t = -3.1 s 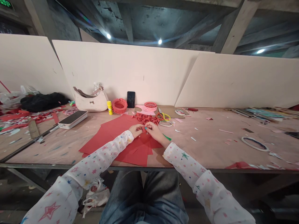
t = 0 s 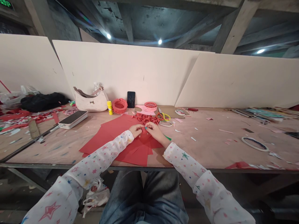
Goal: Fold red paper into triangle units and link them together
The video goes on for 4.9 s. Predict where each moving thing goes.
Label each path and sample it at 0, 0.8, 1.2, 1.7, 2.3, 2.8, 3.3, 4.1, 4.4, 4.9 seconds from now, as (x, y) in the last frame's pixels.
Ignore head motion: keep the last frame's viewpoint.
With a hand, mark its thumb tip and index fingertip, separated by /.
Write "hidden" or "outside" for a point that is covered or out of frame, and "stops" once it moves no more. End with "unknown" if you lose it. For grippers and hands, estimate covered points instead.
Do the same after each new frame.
left hand: (141, 131)/(145, 128) (143, 130)/(145, 131) (144, 127)/(145, 129) (145, 131)/(147, 129) (144, 127)/(146, 130) (146, 127)/(147, 133) (146, 127)/(144, 131) (144, 127)/(145, 131) stops

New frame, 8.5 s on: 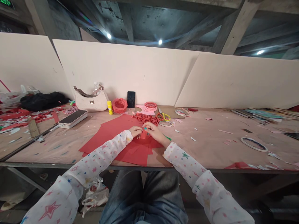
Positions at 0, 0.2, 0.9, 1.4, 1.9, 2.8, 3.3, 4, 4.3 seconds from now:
small folded red paper piece: (144, 133) (145, 133) (142, 128) stops

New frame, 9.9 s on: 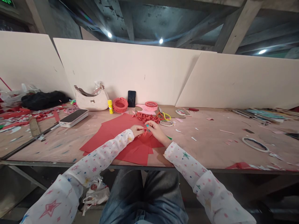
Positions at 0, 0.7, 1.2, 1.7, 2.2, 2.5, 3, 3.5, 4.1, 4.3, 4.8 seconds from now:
left hand: (147, 131)/(146, 133) (145, 128)/(143, 128) (144, 125)/(140, 126) (144, 126)/(141, 127) (144, 125)/(141, 127) (145, 125)/(141, 126) (144, 125)/(143, 127) (143, 124)/(143, 128) (144, 127)/(144, 128) (143, 130)/(146, 130) (146, 131)/(146, 132)

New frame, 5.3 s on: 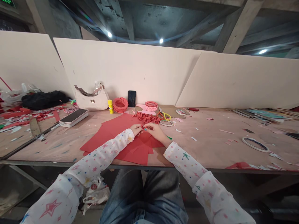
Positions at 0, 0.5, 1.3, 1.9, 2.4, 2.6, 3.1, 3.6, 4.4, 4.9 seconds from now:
small folded red paper piece: (143, 128) (144, 129) (144, 127) (144, 127) (145, 124) (146, 123) (147, 125) (140, 119) (139, 122) (139, 122)
left hand: (145, 128)/(145, 128) (146, 130)/(146, 130) (145, 127)/(144, 132) (144, 126)/(142, 132) (144, 124)/(144, 129) (146, 122)/(145, 127) (147, 123)/(143, 128) (143, 118)/(140, 124) (138, 122)/(139, 123) (137, 123)/(140, 120)
right hand: (146, 129)/(143, 127) (146, 129)/(144, 127) (146, 127)/(145, 126) (146, 128)/(145, 128) (147, 125)/(147, 127) (148, 122)/(147, 125) (154, 129)/(153, 127) (166, 127)/(161, 123) (155, 120)/(152, 120) (150, 122)/(146, 121)

